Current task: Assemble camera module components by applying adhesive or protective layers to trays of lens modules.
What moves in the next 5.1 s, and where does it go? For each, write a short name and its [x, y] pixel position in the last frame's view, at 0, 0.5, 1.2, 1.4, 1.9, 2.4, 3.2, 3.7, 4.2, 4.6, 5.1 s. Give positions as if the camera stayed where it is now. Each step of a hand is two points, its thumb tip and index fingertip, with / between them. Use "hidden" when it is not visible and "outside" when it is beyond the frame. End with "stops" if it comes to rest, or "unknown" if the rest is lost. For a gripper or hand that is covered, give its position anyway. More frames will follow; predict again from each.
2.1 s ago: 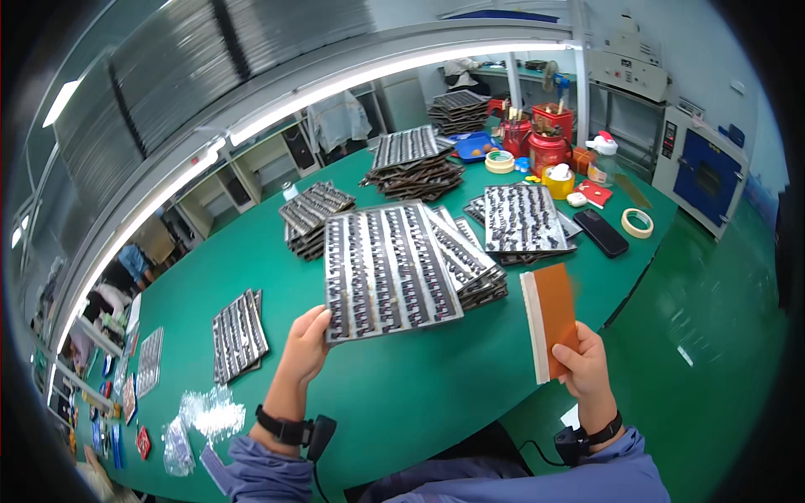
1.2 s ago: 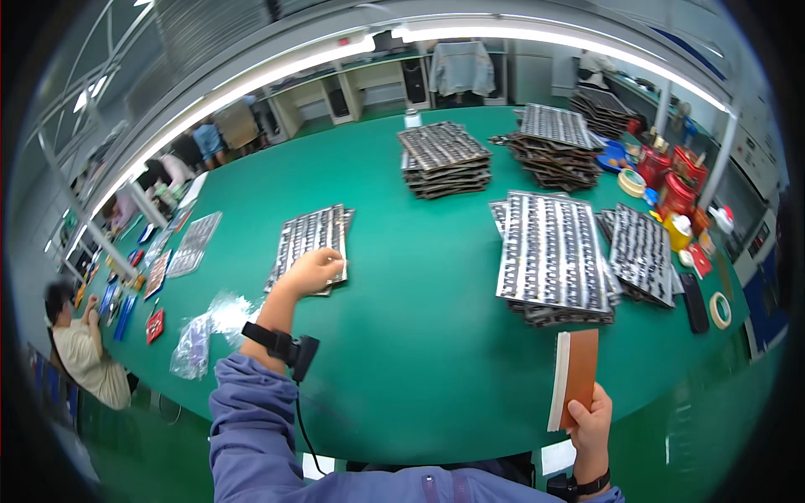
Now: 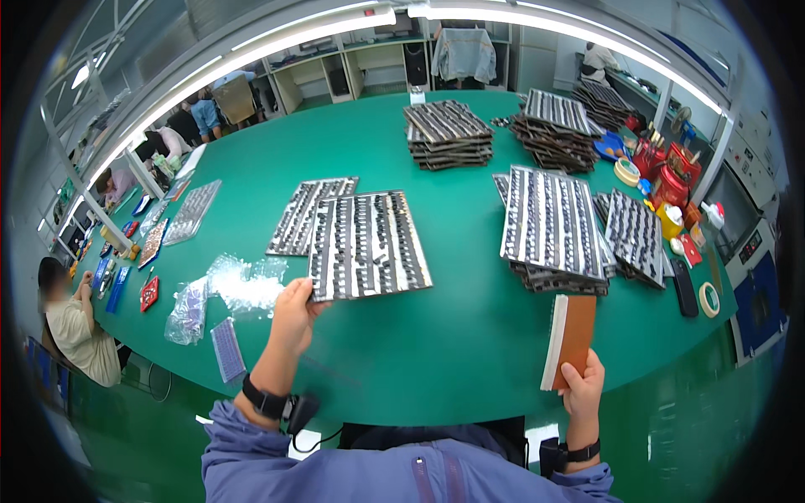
metal tray of lens modules: [366, 244] [424, 347] [429, 343] stops
orange card with white taped edge: [570, 342] [546, 351] [504, 390] [502, 397] [500, 400] [501, 393] [503, 386] [507, 385] [503, 383] [508, 371] [504, 380]
left hand: [305, 279]/[317, 283] [361, 401]/[372, 399] [452, 425]/[460, 410] [458, 424]/[469, 414] [466, 432]/[476, 415] [463, 432]/[476, 410] [462, 421]/[473, 399] [457, 416]/[473, 392] [460, 416]/[471, 384] [445, 419]/[462, 386] [445, 404]/[468, 380]
right hand: [563, 364]/[566, 347] [550, 375]/[549, 354] [519, 409]/[526, 404] [517, 413]/[529, 412] [516, 417]/[538, 417] [517, 411]/[525, 410] [519, 405]/[526, 404] [520, 404]/[528, 403] [518, 403]/[524, 400] [522, 392]/[526, 390] [520, 395]/[531, 398]

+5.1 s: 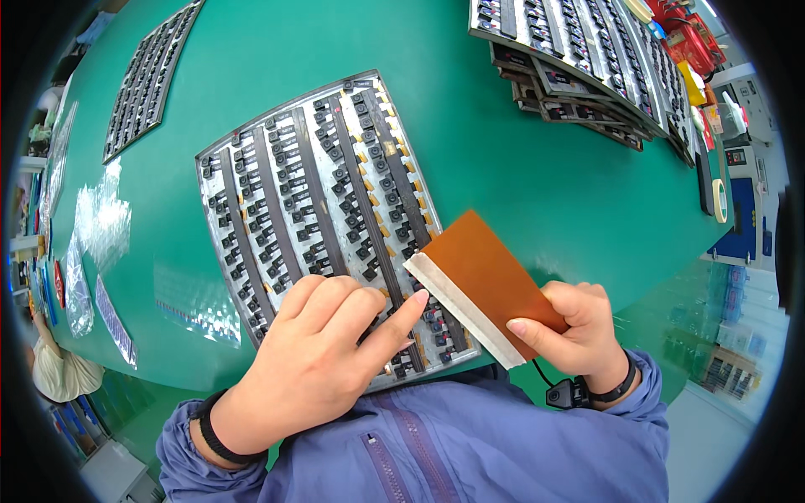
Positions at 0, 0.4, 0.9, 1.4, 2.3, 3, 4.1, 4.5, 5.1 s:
metal tray of lens modules: [327, 226] [329, 224] [328, 229] [322, 234] [311, 237] stops
orange card with white taped edge: [482, 287] [486, 282] [488, 276] [532, 251] [190, 291] [193, 292] [196, 291] [191, 295] [183, 293]
clear sticker backing film: [196, 304] [196, 304] [196, 304] [196, 304] [181, 322] [183, 337] [180, 330] hidden hidden
left hand: [383, 344]/[418, 305] [391, 334]/[419, 292] [392, 326]/[412, 278] [388, 311]/[411, 262] [210, 339]/[160, 308] [218, 341]/[163, 310] [207, 325]/[153, 294] [233, 354]/[177, 320] [282, 403]/[237, 366]
right hand: [511, 321]/[528, 325] [512, 319]/[526, 318] [513, 312]/[534, 320] [554, 286]/[545, 263] [219, 335]/[223, 296] [212, 319]/[223, 298] [212, 313]/[232, 296] [208, 311]/[227, 293] [201, 310]/[215, 284]

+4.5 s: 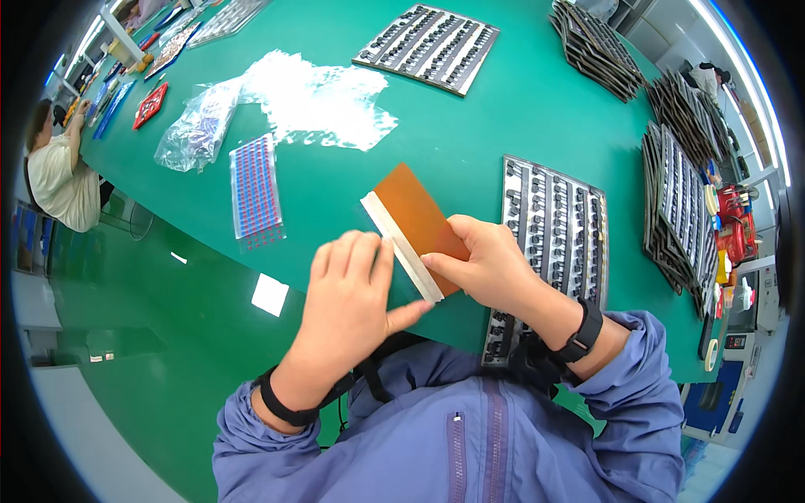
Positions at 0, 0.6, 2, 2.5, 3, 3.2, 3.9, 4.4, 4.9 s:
metal tray of lens modules: [551, 255] [551, 255] [552, 267] [552, 292] [544, 287] [542, 284] [553, 276] stops
orange card with white taped edge: [413, 231] [409, 225] [618, 270] [604, 307] [594, 253] [589, 251] [590, 248] [597, 245] [598, 242]
left hand: [416, 303]/[388, 241] [437, 365]/[435, 313] [500, 307]/[517, 243] [487, 351]/[515, 309] [541, 321]/[566, 317] [541, 329]/[568, 320] [552, 327]/[571, 313] [556, 320]/[575, 301] [558, 308]/[577, 288]
right hand: [432, 255]/[455, 253] [423, 250]/[446, 239] [621, 284]/[613, 265] [605, 336]/[605, 306] [594, 289]/[597, 270] [589, 289]/[596, 273] [590, 288]/[598, 272] [594, 284]/[603, 270] [596, 279]/[603, 268]

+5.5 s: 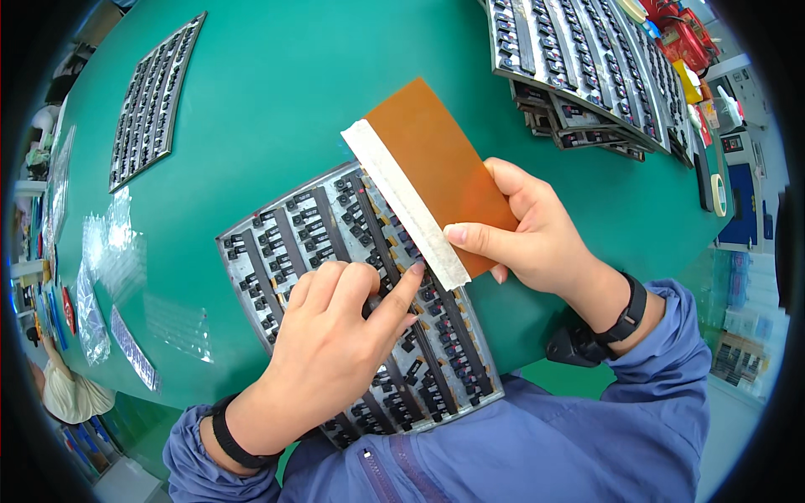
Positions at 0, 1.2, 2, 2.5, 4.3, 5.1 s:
orange card with white taped edge: [428, 180] [406, 174] [409, 164] [410, 164] [419, 139] [404, 136]
left hand: [398, 324]/[412, 275] [363, 311]/[402, 265] [363, 282]/[389, 234] [369, 285]/[391, 240] [360, 248]/[376, 190] [357, 229]/[366, 170]
right hand: [450, 229]/[442, 198] [433, 228]/[448, 206] [436, 213]/[447, 201] [436, 212]/[443, 200] [429, 178]/[432, 166] [419, 171]/[426, 163]

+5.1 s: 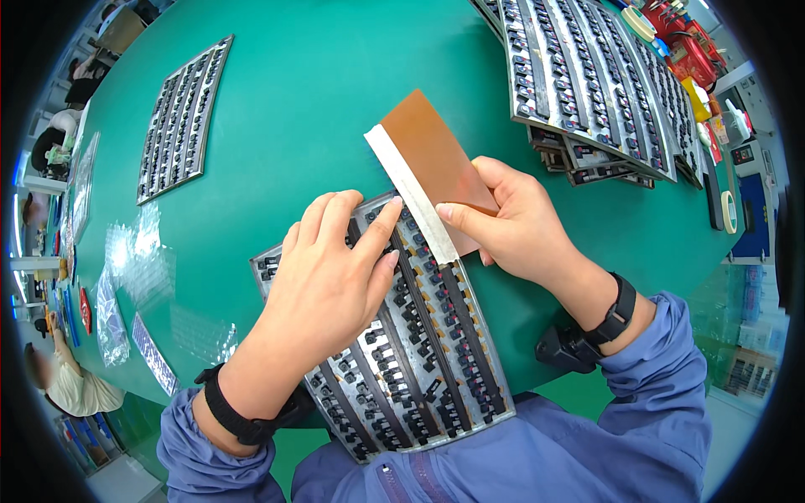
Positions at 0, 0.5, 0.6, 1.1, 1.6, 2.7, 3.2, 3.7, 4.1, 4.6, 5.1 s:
metal tray of lens modules: [384, 321] [393, 333] [393, 333] [370, 291] [377, 295] [373, 288] stops
orange card with white taped edge: [429, 174] [440, 171] [438, 171] [492, 334] [478, 360] [479, 351] [481, 345] [482, 344] [495, 338] [489, 337] [484, 340]
left hand: [384, 259]/[394, 205] [408, 392]/[412, 312] [433, 448]/[437, 401] [438, 416]/[435, 397] [441, 424]/[449, 408] [430, 411]/[444, 388] [425, 398]/[438, 375] [415, 391]/[422, 368] [416, 387]/[425, 366] [426, 395]/[438, 367] [423, 398]/[431, 372]
right hand: [443, 207]/[449, 199] [454, 193]/[448, 179] [458, 193]/[448, 180] [514, 379]/[520, 355] [505, 393]/[528, 382] [504, 385]/[531, 379] [505, 379]/[523, 373] [509, 375]/[525, 373] [519, 371]/[534, 370] [515, 371]/[530, 367] [510, 373]/[528, 371]

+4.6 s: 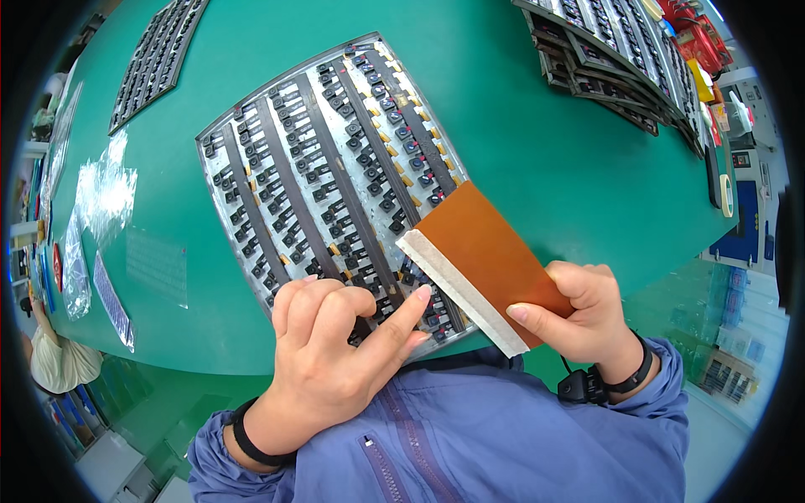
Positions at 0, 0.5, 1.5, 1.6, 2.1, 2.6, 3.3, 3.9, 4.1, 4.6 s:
metal tray of lens modules: [337, 195] [337, 194] [337, 198] [337, 200] [340, 200] [337, 203] [340, 216] stops
orange card with white taped edge: [482, 267] [475, 270] [475, 230] [472, 232] [475, 224] [467, 215] [553, 172] [308, 202] [343, 214] [350, 204]
clear sticker backing film: [156, 268] [156, 268] [156, 268] [156, 268] [156, 268] [156, 268] [156, 268] [160, 238] [141, 219] [141, 219]
left hand: [402, 337]/[419, 297] [399, 341]/[410, 303] [387, 306]/[402, 267] [382, 295]/[399, 256] [379, 271]/[397, 234] [370, 252]/[384, 216] [336, 239]/[302, 169] [179, 248]/[141, 230] [141, 248]/[118, 237] [124, 305]/[119, 300]
right hand: [513, 309]/[529, 307] [506, 313]/[527, 312] [507, 271]/[524, 267] [506, 271]/[525, 270] [505, 265]/[531, 268] [497, 255]/[507, 252] [569, 199]/[550, 178] [359, 278]/[349, 217] [386, 289]/[379, 228] [387, 255]/[380, 211]

